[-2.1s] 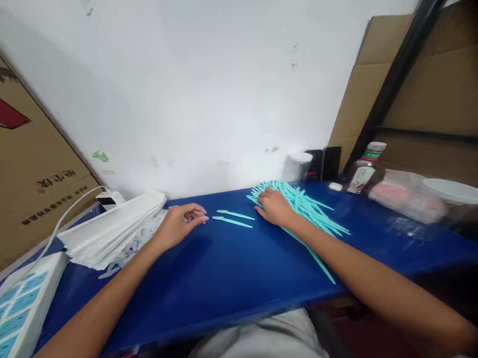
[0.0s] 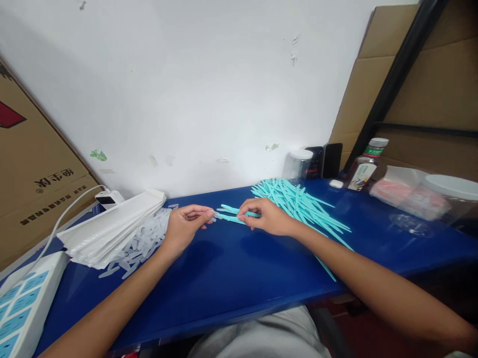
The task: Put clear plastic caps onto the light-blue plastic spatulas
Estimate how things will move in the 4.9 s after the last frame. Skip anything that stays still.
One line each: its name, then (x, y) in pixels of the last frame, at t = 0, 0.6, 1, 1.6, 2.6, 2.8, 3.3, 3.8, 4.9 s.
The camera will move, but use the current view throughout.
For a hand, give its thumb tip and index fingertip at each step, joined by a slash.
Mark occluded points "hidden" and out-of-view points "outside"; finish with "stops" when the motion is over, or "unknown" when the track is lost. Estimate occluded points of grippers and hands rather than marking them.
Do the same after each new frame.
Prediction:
light-blue plastic spatula: (233, 212) (233, 212) (233, 212) (233, 212) (233, 212) (230, 211) (231, 215) (230, 221) (234, 218)
light-blue plastic spatula: (233, 220) (233, 220) (233, 220) (233, 220) (233, 220) (232, 222) (233, 225) (215, 234) (221, 228)
pair of light-blue plastic spatulas: (238, 215) (239, 216) (237, 221) (237, 222) (234, 215) (232, 216) (233, 220) (227, 234) (227, 227)
clear plastic cap: (217, 215) (221, 218) (221, 228) (222, 229) hidden hidden hidden hidden hidden
left hand: (214, 213)/(212, 212) (211, 208)/(210, 203) (217, 217)/(213, 205) (216, 217)/(212, 207) (214, 217)/(214, 217) (216, 221)/(217, 220) (217, 224)/(220, 220) (222, 232)/(223, 214) (223, 239)/(228, 224)
right hand: (239, 219)/(240, 224) (242, 218)/(241, 223) (241, 224)/(241, 230) (242, 225)/(241, 230) (236, 216)/(233, 217) (238, 215)/(234, 214) (243, 224)/(241, 222) (235, 246)/(225, 229) (236, 237)/(228, 225)

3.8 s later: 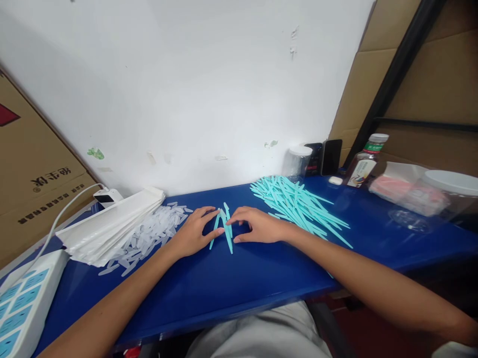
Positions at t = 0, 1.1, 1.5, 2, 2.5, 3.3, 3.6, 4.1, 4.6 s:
light-blue plastic spatula: (229, 219) (234, 216) (230, 222) (226, 208) (226, 207) (226, 203) stops
light-blue plastic spatula: (214, 232) (220, 225) (221, 225) (218, 211) (219, 208) (220, 204) stops
pair of light-blue plastic spatulas: (227, 232) (226, 224) (226, 224) (222, 211) (222, 208) stops
left hand: (221, 230)/(222, 211) (223, 236)/(227, 221) (223, 236)/(229, 221) (225, 226)/(226, 206) (225, 231)/(223, 214) (225, 227)/(225, 206) (225, 227)/(224, 207) (205, 207)/(201, 218) (201, 224)/(199, 206)
right hand: (234, 243)/(225, 227) (235, 234)/(228, 222) (234, 238)/(225, 228) (228, 225)/(221, 212) (228, 234)/(224, 220) (229, 225)/(224, 212) (230, 225)/(224, 212) (245, 208)/(241, 204) (261, 195)/(260, 197)

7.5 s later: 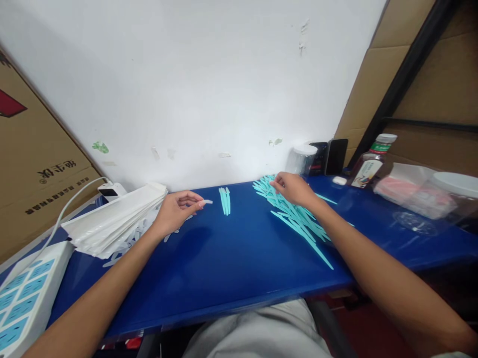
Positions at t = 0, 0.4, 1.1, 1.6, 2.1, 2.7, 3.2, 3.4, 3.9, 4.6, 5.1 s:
light-blue plastic spatula: (279, 191) (268, 198) (256, 207) (247, 208) (243, 205) (242, 212) (233, 204) (232, 210) (241, 199) (234, 200) (234, 200)
light-blue plastic spatula: hidden hidden hidden hidden hidden hidden hidden hidden hidden (276, 195) (264, 196)
clear plastic cap: (208, 202) (217, 210) (219, 210) (219, 210) (218, 207) (226, 212) (214, 203) (214, 205) (234, 191) stops
clear plastic cap: hidden hidden hidden hidden hidden hidden hidden hidden (187, 204) (199, 206) (204, 208)
left hand: (207, 204)/(202, 203) (216, 211)/(212, 209) (216, 212)/(215, 208) (216, 209)/(215, 210) (216, 206)/(215, 208) (223, 214)/(222, 216) (211, 200)/(209, 204) (211, 202)/(210, 205) (191, 215)/(185, 215) (203, 208)/(201, 207) (206, 209)/(207, 202)
right hand: (271, 183)/(275, 187) (256, 197)/(254, 194) (254, 208)/(260, 209) (244, 208)/(248, 210) (244, 206)/(248, 208) (237, 214)/(241, 215) (247, 206)/(246, 213) (243, 215)/(245, 221) (243, 204)/(242, 201) (274, 199)/(285, 200) (275, 200)/(277, 195)

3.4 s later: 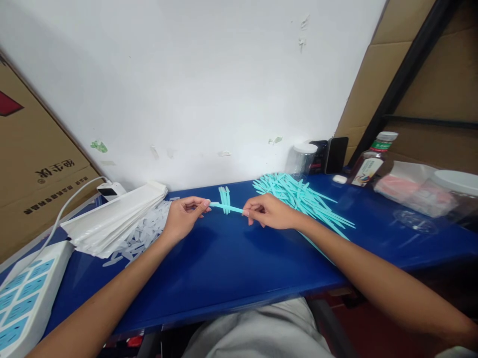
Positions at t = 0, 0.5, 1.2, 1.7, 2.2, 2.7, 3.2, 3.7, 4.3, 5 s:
light-blue plastic spatula: (232, 209) (241, 198) (234, 199) stops
light-blue plastic spatula: hidden hidden (276, 194) (264, 195) (264, 196) (244, 209) (244, 210) (243, 210) (241, 207) (236, 193)
clear plastic cap: (214, 204) (234, 190) stops
clear plastic cap: hidden (186, 202) (199, 204) (203, 207) (207, 203) (224, 211) (225, 211) (227, 212) (224, 208) (217, 193)
left hand: (211, 201)/(210, 204) (191, 214)/(185, 213) (203, 206)/(201, 206) (206, 207)/(207, 201) (207, 206)/(206, 206) (221, 214)/(225, 209) (223, 214)/(225, 208) (225, 218)/(226, 211) (222, 212)/(222, 206) (210, 200)/(205, 193)
right hand: (244, 214)/(245, 220) (243, 203)/(242, 199) (274, 198)/(285, 199) (275, 199)/(278, 194) (266, 189)/(268, 191) (240, 210)/(238, 207) (239, 210)/(240, 206) (240, 211)/(240, 205) (240, 209)/(241, 207) (251, 195)/(250, 199)

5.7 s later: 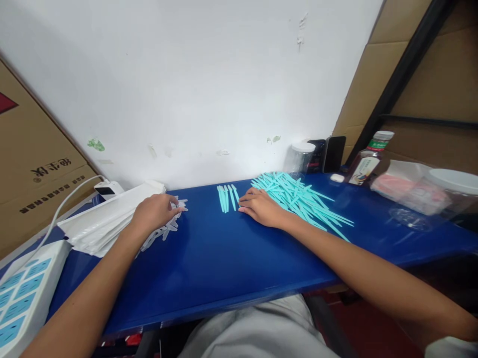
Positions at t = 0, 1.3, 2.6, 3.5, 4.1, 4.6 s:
light-blue plastic spatula: hidden (241, 201) (241, 197) (241, 198) (237, 203) (254, 195)
clear plastic cap: (181, 207) (213, 204) (214, 206) (214, 205) (218, 208) (243, 192)
left hand: (184, 209)/(177, 207) (212, 207)/(214, 204) (212, 208)/(213, 209) (212, 207)/(214, 208) (215, 210)/(216, 212) (205, 203)/(203, 202)
right hand: (239, 210)/(240, 212) (243, 201)/(241, 204) (242, 199)/(240, 197) (243, 199)/(240, 198) (239, 205)/(236, 203) (252, 193)/(250, 194)

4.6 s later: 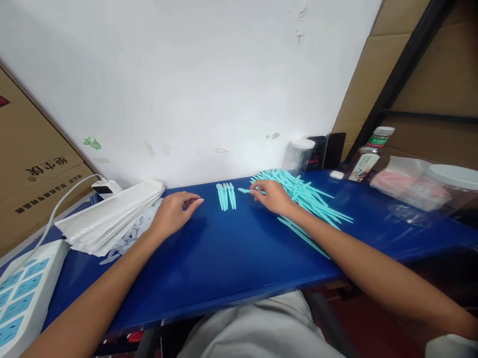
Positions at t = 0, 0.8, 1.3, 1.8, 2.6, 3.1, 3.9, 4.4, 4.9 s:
light-blue plastic spatula: (253, 193) (241, 197) (247, 194) (250, 192) (250, 197) (233, 195) stops
clear plastic cap: (242, 190) (237, 187) (238, 187) (240, 187) (245, 187) (234, 185) stops
clear plastic cap: hidden hidden hidden hidden hidden (185, 218) (199, 202) (202, 209) (204, 213)
left hand: (204, 201)/(202, 201) (185, 210)/(180, 209) (183, 213)/(173, 213) (183, 215)/(174, 215) (178, 219)/(176, 214) (189, 220)/(180, 220) (201, 205)/(204, 204) (198, 208)/(196, 207) (207, 212)/(205, 214)
right hand: (251, 191)/(250, 192) (247, 209)/(244, 209) (252, 198)/(257, 202) (255, 194)/(261, 196) (258, 205)/(254, 203) (237, 204)/(234, 198) (272, 193)/(279, 192) (275, 189)/(277, 184) (281, 187)/(290, 191)

